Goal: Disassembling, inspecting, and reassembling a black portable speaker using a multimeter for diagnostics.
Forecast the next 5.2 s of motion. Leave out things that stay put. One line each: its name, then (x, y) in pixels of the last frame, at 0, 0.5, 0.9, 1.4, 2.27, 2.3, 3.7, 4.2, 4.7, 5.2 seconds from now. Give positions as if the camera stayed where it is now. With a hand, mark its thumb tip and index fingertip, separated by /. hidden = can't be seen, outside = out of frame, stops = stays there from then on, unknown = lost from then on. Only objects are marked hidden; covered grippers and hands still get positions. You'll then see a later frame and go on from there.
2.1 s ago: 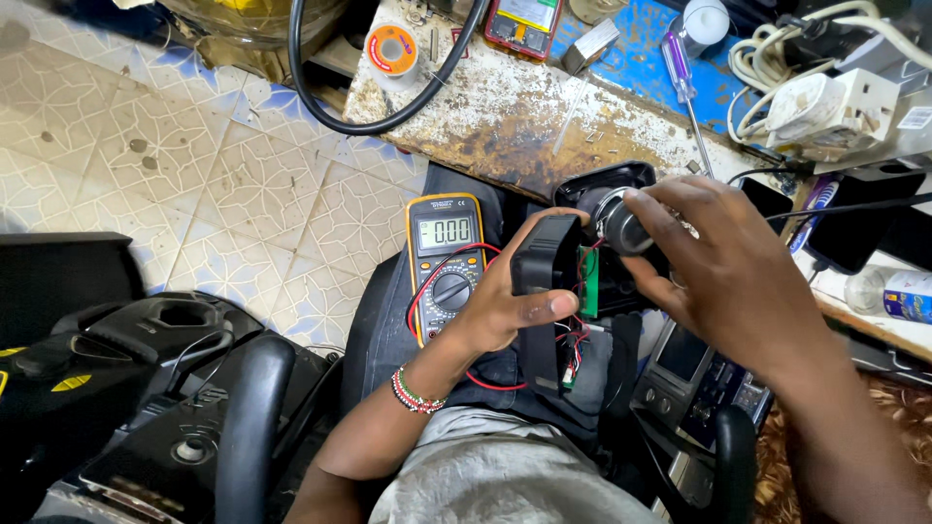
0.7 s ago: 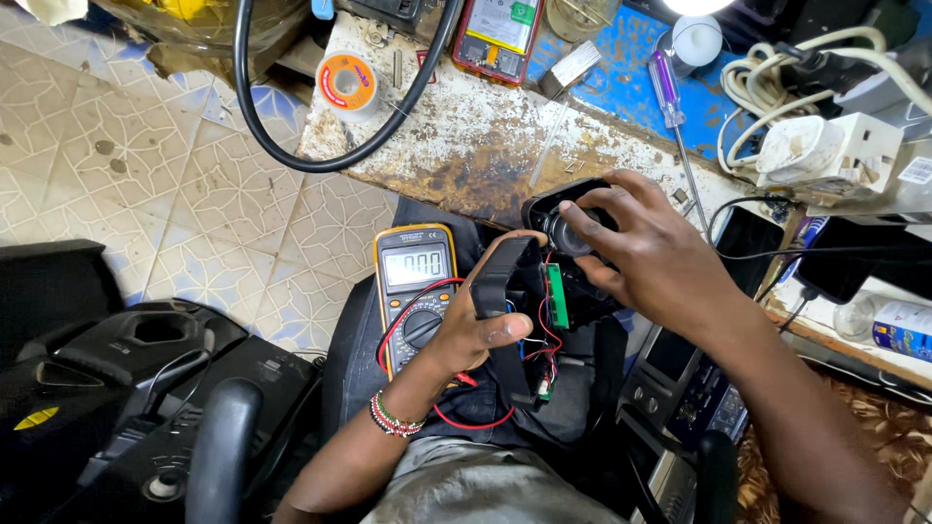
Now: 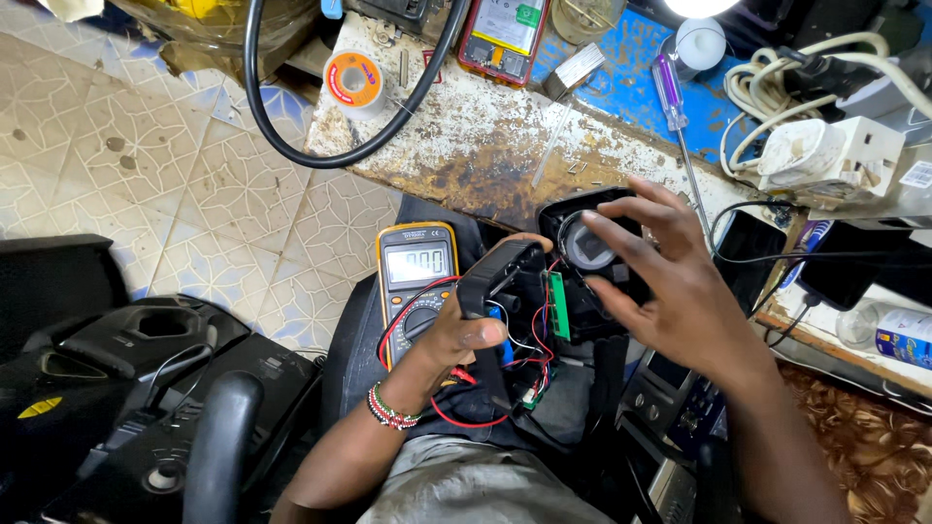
black speaker half with battery and solar panel: (507, 320) (521, 351) (515, 357) (490, 351) (476, 359) (474, 360) (497, 346) (487, 335) (479, 331) (524, 327)
black speaker front cover: (597, 262) (617, 279) (650, 271) (568, 296) (582, 304) (582, 304) (582, 306) (539, 273) (522, 269) (507, 342)
round speaker driver: (588, 242) (613, 267) (635, 304) hidden hidden hidden hidden hidden hidden hidden
left hand: (498, 330)/(547, 245) (512, 406)/(559, 268) (536, 407)/(536, 265) (518, 413)/(516, 259) (514, 445)/(506, 263) (511, 446)/(505, 264) (531, 418)/(520, 257) (486, 290)/(493, 266) (460, 289)/(438, 213) (459, 395)/(444, 249)
right hand: (591, 281)/(586, 222) (625, 293)/(624, 255) (625, 331)/(712, 277) (543, 393)/(589, 310) (562, 437)/(594, 328) (563, 438)/(595, 328) (534, 426)/(574, 318) (493, 404)/(572, 336) (503, 373)/(511, 368) (557, 434)/(597, 312)

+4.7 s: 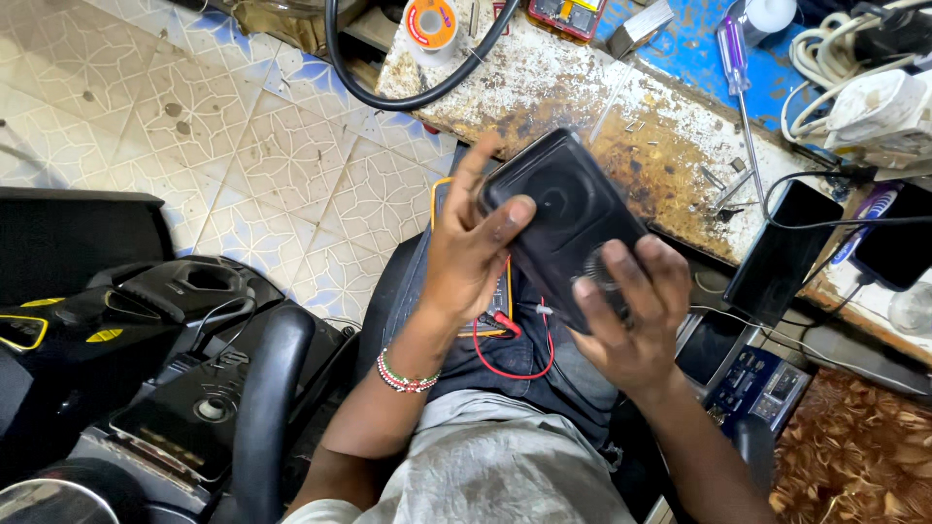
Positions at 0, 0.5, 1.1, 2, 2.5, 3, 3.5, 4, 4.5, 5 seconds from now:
black speaker half with battery and solar panel: (539, 255) (586, 246) (598, 283) (604, 275) (584, 274) (580, 277) (561, 264) (545, 278) (584, 291) (581, 285)
black speaker front cover: (568, 226) (564, 292) (588, 324) (598, 312) (577, 311) (570, 312) (547, 295) (533, 311) (575, 329) (580, 321)
left hand: (527, 207)/(503, 145) (527, 293)/(517, 164) (578, 364)/(550, 224) (578, 293)/(562, 223) (579, 302)/(556, 210) (536, 249)/(541, 216) (511, 224)/(528, 201) (497, 235)/(509, 219) (553, 371)/(559, 219) (572, 351)/(557, 246)
right hand: (556, 301)/(571, 286) (611, 352)/(652, 249) (578, 363)/(661, 261) (650, 323)/(669, 236) (607, 326)/(634, 250) (584, 352)/(647, 265) (557, 362)/(639, 243) (543, 361)/(616, 262) (600, 387)/(649, 272) (593, 356)/(638, 255)

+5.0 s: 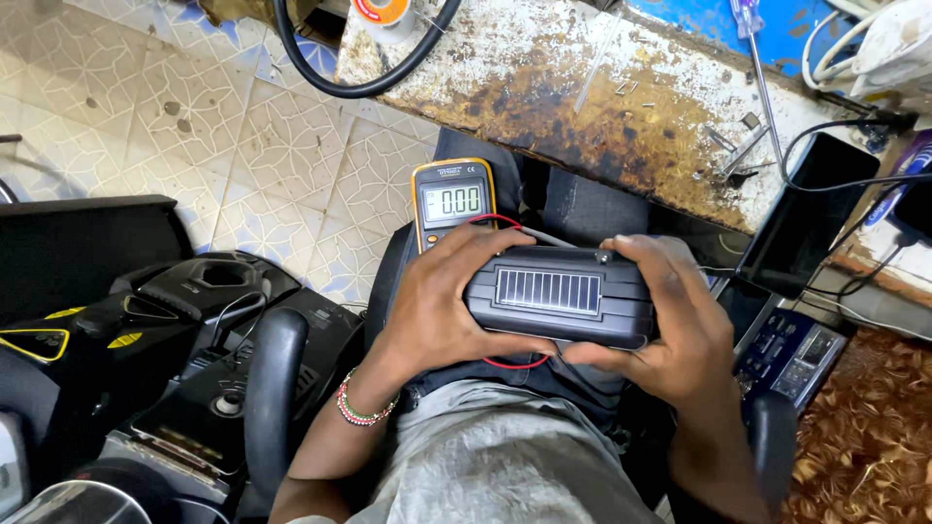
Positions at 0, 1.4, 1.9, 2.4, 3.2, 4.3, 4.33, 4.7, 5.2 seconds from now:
black speaker half with battery and solar panel: (556, 281) (567, 287) (566, 319) (569, 303) (533, 273) (532, 258) (533, 258) (509, 236) (566, 266)
black speaker front cover: (556, 320) (620, 288) (604, 353) (608, 327) (561, 224) (584, 244) (584, 243) (562, 239) (617, 283)
left hand: (551, 352)/(529, 239) (586, 326)/(567, 215) (588, 381)/(589, 232) (614, 382)/(570, 219) (506, 199)/(512, 192) (557, 293)/(506, 177) (558, 295)/(504, 176) (579, 314)/(471, 151) (605, 361)/(554, 191)
right hand: (572, 359)/(619, 243) (591, 357)/(643, 218) (566, 355)/(654, 311) (573, 307)/(662, 298) (538, 304)/(592, 258) (602, 318)/(596, 201) (599, 315)/(596, 202) (537, 333)/(607, 223) (538, 323)/(627, 218)

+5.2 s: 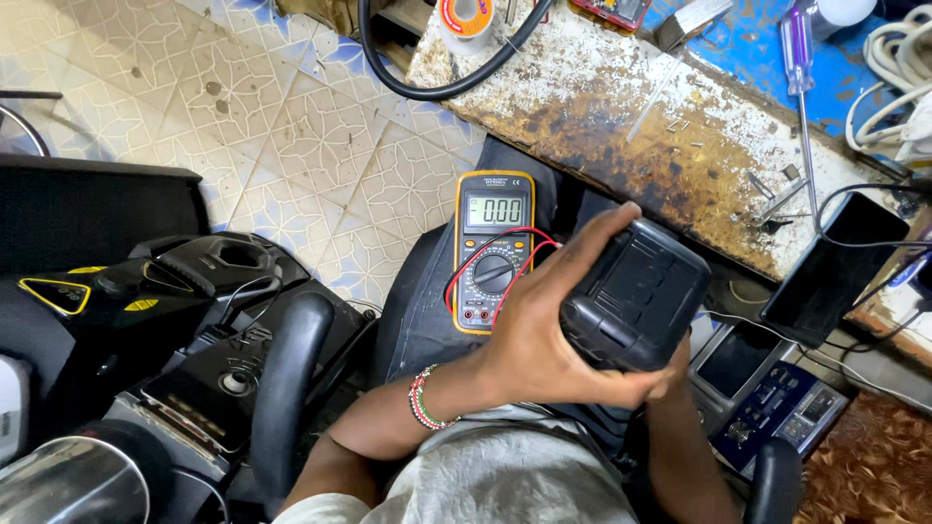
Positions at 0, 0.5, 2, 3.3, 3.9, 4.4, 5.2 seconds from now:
black speaker half with battery and solar panel: (615, 284) (643, 322) (634, 321) (636, 326) (627, 319) (547, 257) (525, 286)
black speaker front cover: (664, 306) (638, 368) (621, 361) (627, 366) (612, 359) (593, 289) (556, 266)
left hand: (655, 376)/(628, 209) (688, 415)/(644, 288) (560, 317)/(619, 294) (601, 349)/(625, 297) (545, 337)/(620, 293) (451, 174)/(560, 203) (416, 155)/(505, 182)
right hand: (573, 337)/(670, 248) (683, 336)/(662, 270) (673, 399)/(660, 288) (670, 370)/(664, 290) (618, 396)/(685, 287) (549, 346)/(640, 270) (506, 356)/(610, 264)

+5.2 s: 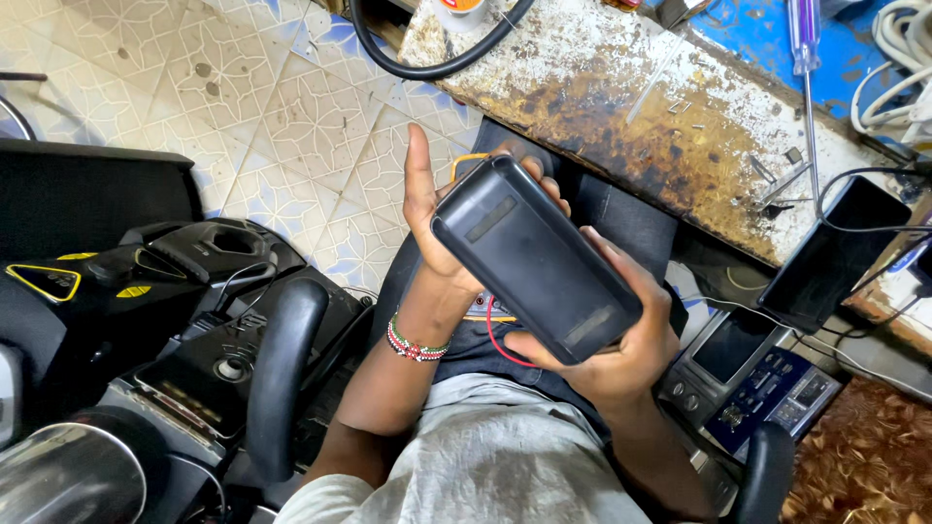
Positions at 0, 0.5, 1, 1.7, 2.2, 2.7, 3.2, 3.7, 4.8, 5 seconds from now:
black speaker half with battery and solar panel: (524, 268) (512, 233) (523, 232) (613, 195) (575, 232) (611, 251) (636, 290) (637, 333) (653, 334) (650, 334)
black speaker front cover: (556, 247) (550, 215) (560, 216) (613, 245) (630, 217) (640, 217) (651, 243) (650, 284) (669, 284) (662, 284)
left hand: (412, 131)/(505, 159) (438, 149)/(520, 155) (470, 161)/(513, 156) (533, 253)/(566, 133) (594, 268)/(568, 176) (579, 249)/(566, 202) (514, 320)/(607, 178) (452, 339)/(601, 235) (533, 266)/(613, 257) (516, 274)/(606, 255)
right hand: (504, 340)/(612, 245) (499, 305)/(617, 244) (513, 309)/(625, 257) (661, 299)/(653, 224) (623, 276)/(656, 210) (599, 312)/(723, 243) (760, 321)/(731, 243) (790, 462)/(749, 258) (784, 362)/(739, 287) (795, 391)/(733, 285)

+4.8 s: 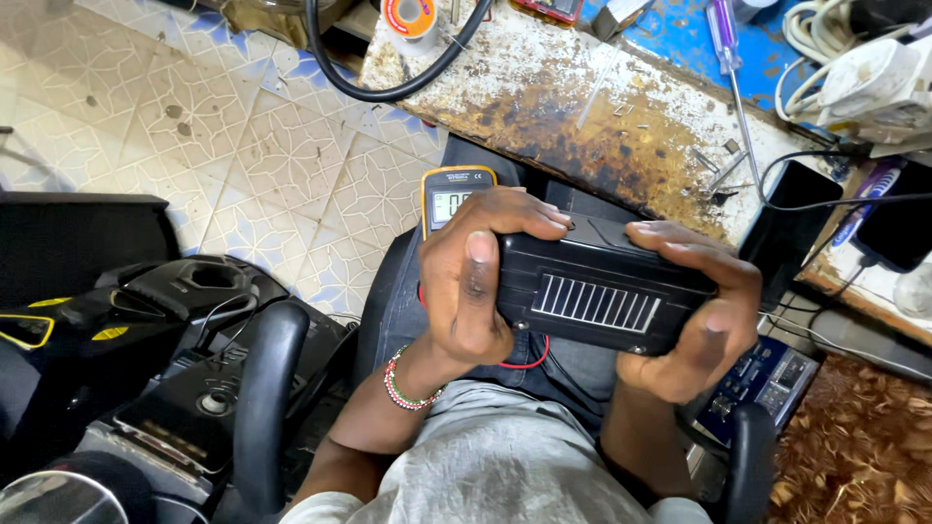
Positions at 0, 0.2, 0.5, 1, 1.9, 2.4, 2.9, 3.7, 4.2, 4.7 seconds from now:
black speaker half with battery and solar panel: (597, 303) (594, 303) (594, 296) (595, 286) (526, 254) (531, 254) (520, 255) (532, 262) (526, 272) (512, 277)
black speaker front cover: (606, 256) (599, 256) (601, 251) (603, 241) (573, 229) (582, 232) (585, 243) (618, 248) (660, 242) (641, 227)
round speaker driver: hidden hidden hidden hidden hidden hidden hidden (587, 296) (569, 310) (547, 327)
left hand: (477, 247)/(556, 237) (462, 254)/(549, 236) (483, 237)/(548, 230) (499, 231)/(551, 217) (549, 266)/(551, 220) (553, 274)/(561, 213) (537, 284)/(552, 220) (496, 261)/(558, 240) (465, 246)/(539, 235) (423, 241)/(519, 218)
right hand: (712, 315)/(674, 256) (722, 337)/(669, 255) (744, 348)/(661, 248) (708, 286)/(658, 240) (577, 289)/(598, 208) (588, 296)/(608, 213) (592, 323)/(623, 227) (662, 298)/(668, 214) (765, 280)/(714, 221) (715, 245)/(677, 243)

